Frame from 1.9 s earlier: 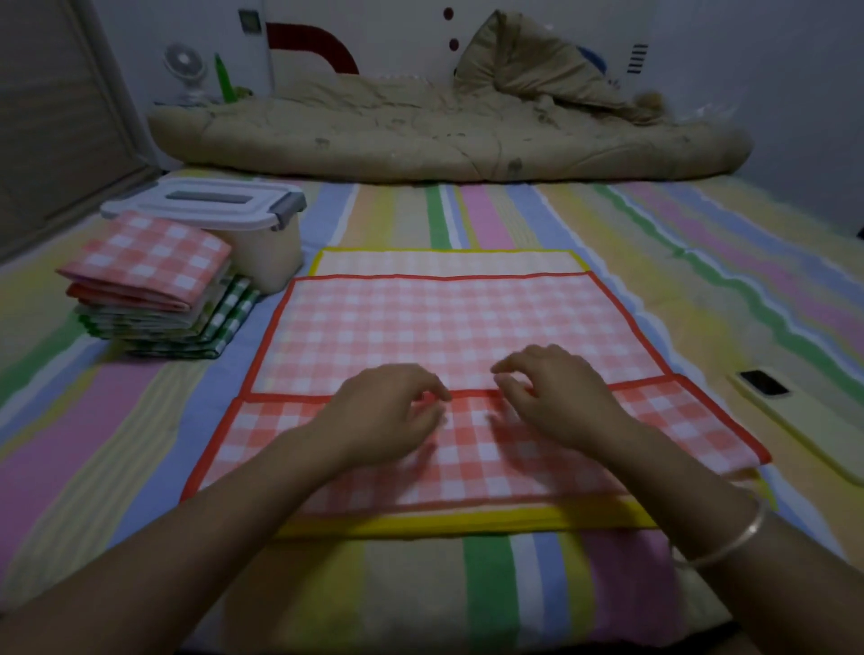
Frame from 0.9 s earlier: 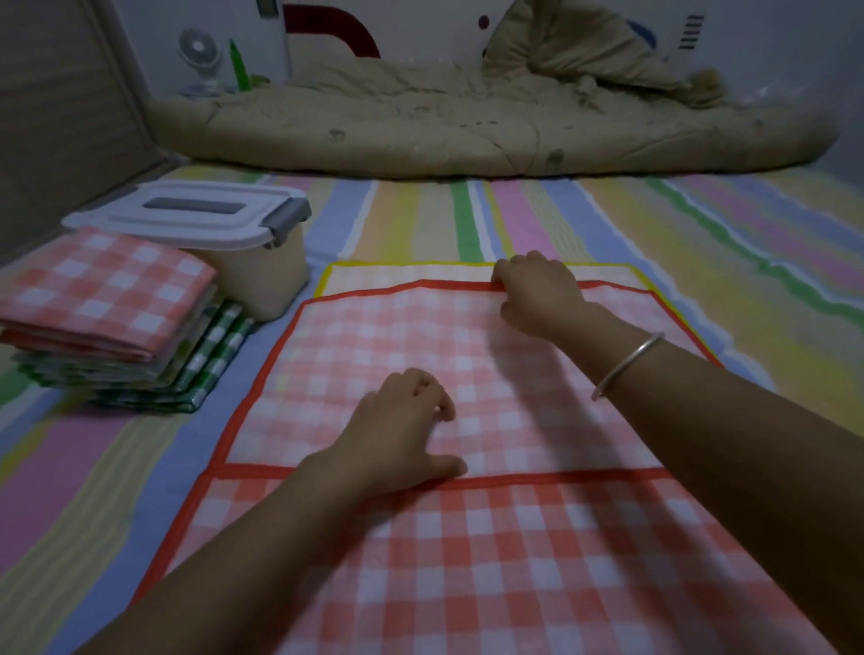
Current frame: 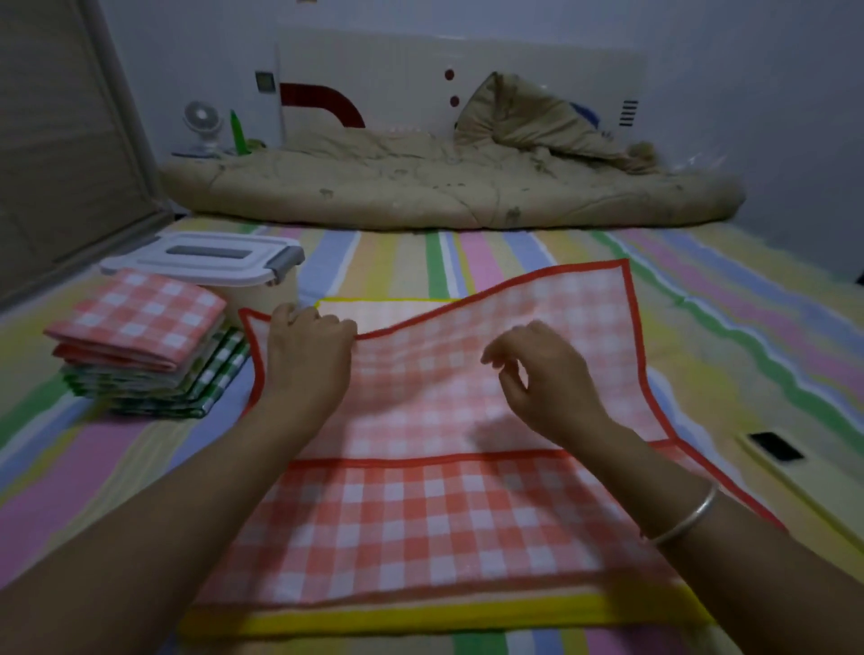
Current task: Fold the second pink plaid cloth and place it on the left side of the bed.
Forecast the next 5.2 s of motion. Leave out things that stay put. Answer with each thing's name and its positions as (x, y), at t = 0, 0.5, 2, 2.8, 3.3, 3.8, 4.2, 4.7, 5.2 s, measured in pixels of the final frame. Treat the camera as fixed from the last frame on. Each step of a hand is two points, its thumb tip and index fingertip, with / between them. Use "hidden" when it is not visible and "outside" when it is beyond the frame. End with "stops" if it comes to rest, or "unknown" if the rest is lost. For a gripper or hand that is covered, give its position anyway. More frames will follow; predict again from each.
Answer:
pink plaid cloth with red trim: (445, 439) (449, 450) (447, 461) (464, 468) (462, 472) (453, 476) (435, 473) (439, 463) (445, 469)
left hand: (318, 360)/(328, 356) (322, 361)/(330, 363) (360, 465)/(354, 408) (449, 430)/(439, 382) (448, 430)/(430, 378) (440, 420)/(429, 381) (319, 397)/(311, 372) (503, 579)/(495, 522) (465, 590)/(499, 535)
right hand: (509, 363)/(487, 356) (572, 375)/(574, 360) (496, 424)/(500, 384) (491, 408)/(491, 384) (546, 395)/(566, 367) (472, 412)/(473, 377) (472, 413)/(472, 378) (465, 436)/(451, 407) (467, 487)/(456, 443)

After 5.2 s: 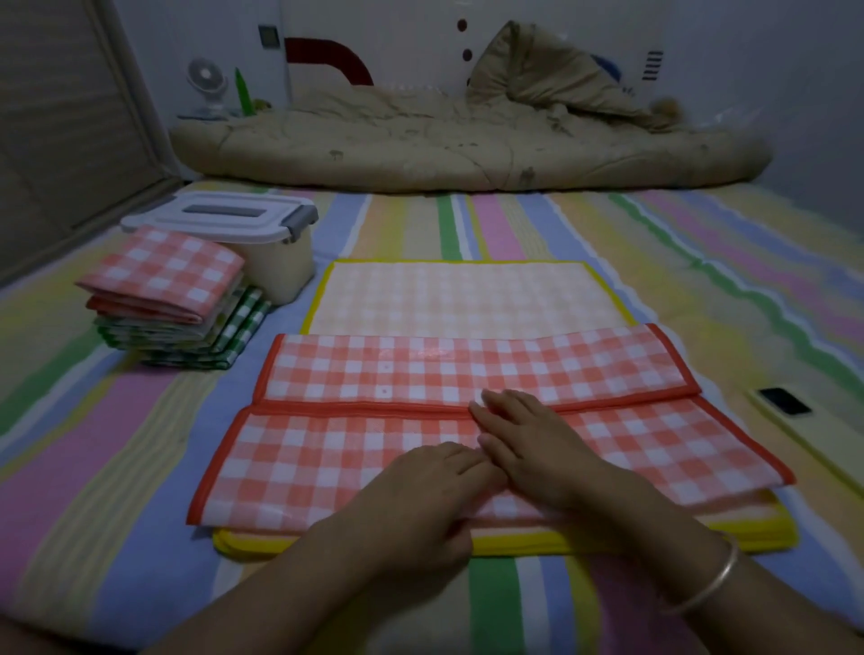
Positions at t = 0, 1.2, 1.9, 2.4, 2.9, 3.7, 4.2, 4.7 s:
pink plaid cloth with red trim: (459, 416) (473, 387) (476, 390) (487, 395) (484, 396) (460, 393) (470, 390) (479, 388)
left hand: (478, 521)/(510, 475) (448, 347)/(453, 343) (458, 354)/(465, 339) (480, 379)/(471, 345) (477, 384)/(472, 346) (334, 379)/(338, 344) (458, 389)/(463, 372) (468, 412)/(458, 384)
right hand: (479, 434)/(469, 395) (503, 356)/(498, 341) (507, 365)/(498, 345) (502, 373)/(504, 341) (578, 355)/(618, 335) (488, 387)/(486, 350) (489, 389)/(485, 352) (530, 376)/(513, 372)

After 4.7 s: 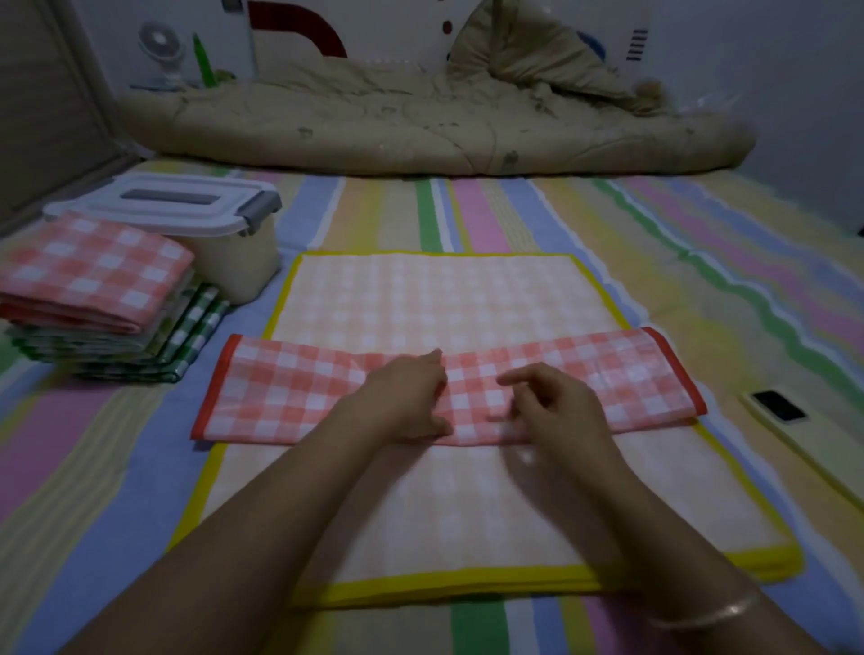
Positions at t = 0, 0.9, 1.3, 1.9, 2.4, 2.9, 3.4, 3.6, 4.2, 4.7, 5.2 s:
pink plaid cloth with red trim: (462, 398) (472, 395) (503, 390) (347, 414) (354, 409) (376, 414) (371, 414) (372, 412) (378, 411) (319, 412) (274, 420)
left hand: (450, 424)/(438, 391) (466, 427)/(453, 373) (497, 424)/(481, 377) (231, 359)/(258, 390) (263, 386)/(250, 386) (367, 412)/(376, 361) (350, 414)/(356, 375) (351, 418)/(356, 391) (374, 447)/(371, 369) (309, 362)/(319, 332) (257, 425)/(282, 369)
right hand: (518, 387)/(499, 382) (556, 409)/(554, 396) (567, 353)/(555, 346) (377, 445)/(360, 394) (404, 393)/(399, 350) (399, 405)/(398, 358) (451, 378)/(436, 351) (488, 379)/(488, 357) (475, 373)/(477, 379) (330, 346)/(338, 325) (274, 417)/(305, 371)

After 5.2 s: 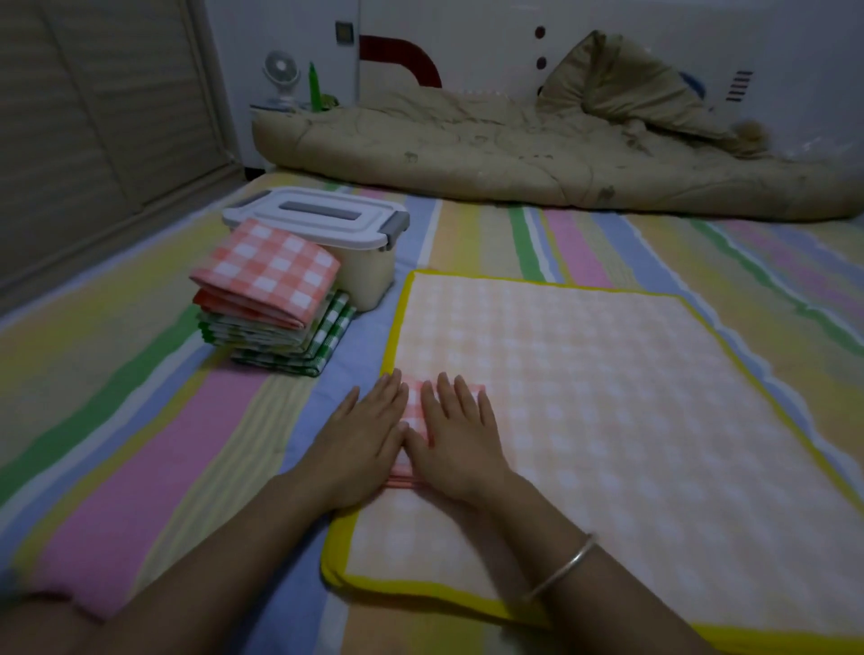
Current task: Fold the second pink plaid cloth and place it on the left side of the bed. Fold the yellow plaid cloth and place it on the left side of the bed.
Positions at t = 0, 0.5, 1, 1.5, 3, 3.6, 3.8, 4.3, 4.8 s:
pink plaid cloth with red trim: (413, 425) (430, 427) (310, 219) (275, 297) (259, 267) stops
yellow plaid cloth: (560, 405) (560, 405) (560, 405) (560, 405) (560, 405) (560, 399) (557, 398) (555, 402) (539, 392)
left hand: (404, 428)/(408, 377) (401, 434)/(403, 379) (232, 198)/(258, 188) (235, 303)/(243, 284) (451, 419)/(466, 417) (556, 628)/(552, 502) (557, 601)/(552, 510) (540, 494)/(517, 502) (507, 427)/(464, 414)
right hand: (408, 422)/(424, 382) (466, 416)/(461, 419) (342, 249)/(345, 226) (295, 315)/(304, 310) (470, 414)/(461, 408) (609, 645)/(574, 540) (609, 593)/(604, 579) (632, 481)/(637, 484) (620, 454)/(600, 404)

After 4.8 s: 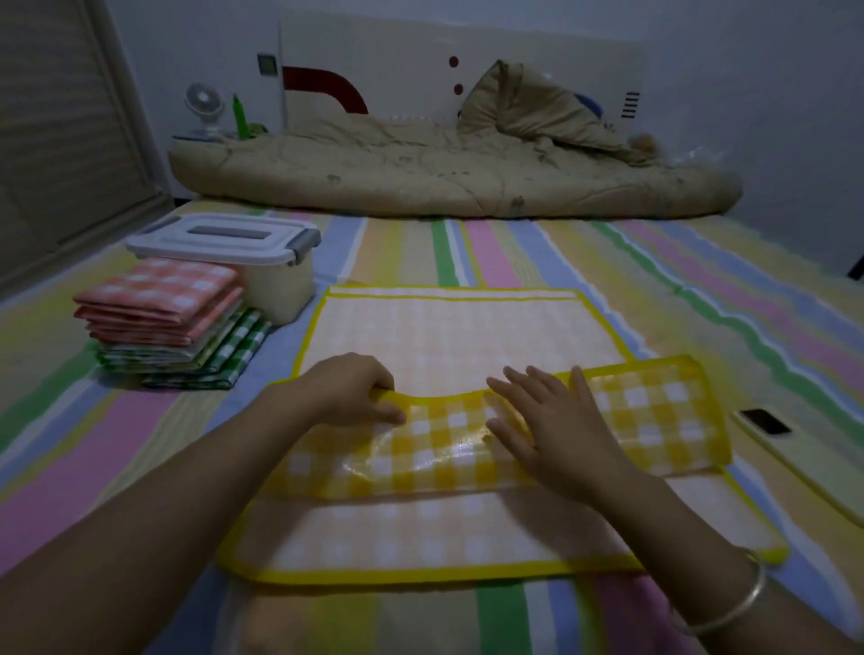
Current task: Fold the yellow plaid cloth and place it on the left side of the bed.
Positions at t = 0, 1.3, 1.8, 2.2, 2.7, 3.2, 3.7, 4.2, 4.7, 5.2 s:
yellow plaid cloth: (459, 385) (465, 389) (477, 388) (472, 386) (464, 384) (450, 399) (465, 413) (449, 417) (439, 407) (449, 422)
left hand: (409, 412)/(369, 406) (431, 424)/(436, 400) (360, 451)/(362, 399) (423, 436)/(434, 395) (465, 454)/(471, 409) (465, 480)/(466, 430) (454, 416)/(453, 394) (454, 429)/(460, 397) (456, 428)/(464, 396) (399, 345)/(407, 316)
right hand: (491, 418)/(487, 382) (511, 448)/(511, 399) (503, 447)/(508, 400) (503, 448)/(510, 402) (560, 450)/(572, 406) (584, 456)/(585, 426) (513, 377)/(524, 380) (455, 322)/(449, 301) (463, 303)/(463, 290) (494, 295)/(490, 288)

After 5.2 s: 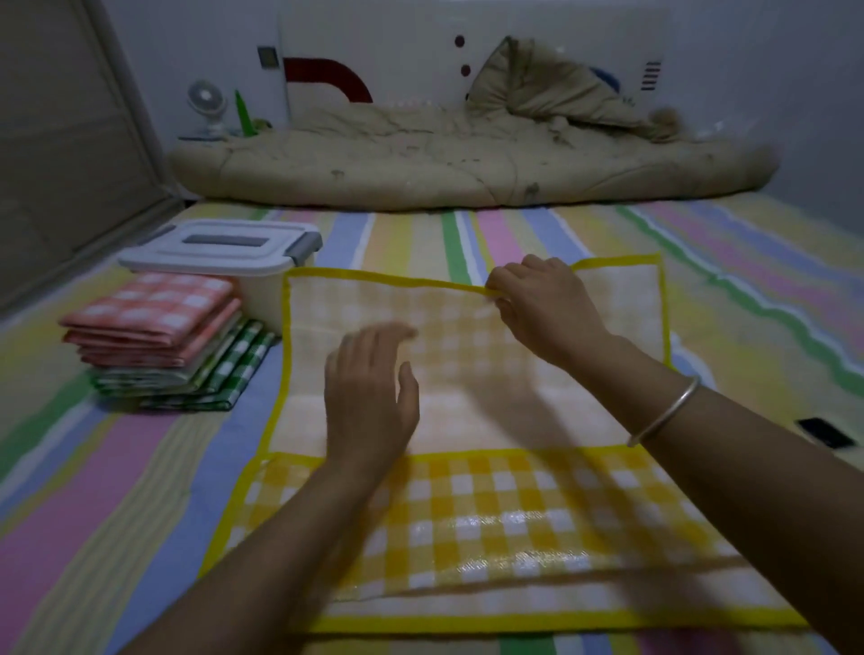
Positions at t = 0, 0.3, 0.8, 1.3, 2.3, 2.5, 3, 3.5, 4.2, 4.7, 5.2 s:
yellow plaid cloth: (466, 425) (456, 435) (461, 437) (471, 439) (471, 439) (468, 441) (479, 438) (488, 441) (485, 447) (478, 447) (463, 453)
left hand: (405, 363)/(414, 331) (362, 340)/(360, 304) (300, 390)/(340, 365) (308, 401)/(331, 384) (323, 416)/(342, 375) (322, 420)/(351, 368) (395, 421)/(408, 362) (454, 410)/(443, 361) (446, 419)/(439, 372) (448, 418)/(438, 373) (351, 387)/(336, 365)
right hand: (510, 300)/(505, 293) (518, 331)/(503, 322) (575, 373)/(559, 356) (609, 376)/(596, 353) (573, 369)/(546, 370) (534, 378)/(533, 340) (538, 397)/(539, 355) (536, 400)/(537, 366) (524, 381)/(536, 350) (481, 389)/(481, 351) (479, 407)/(480, 369)

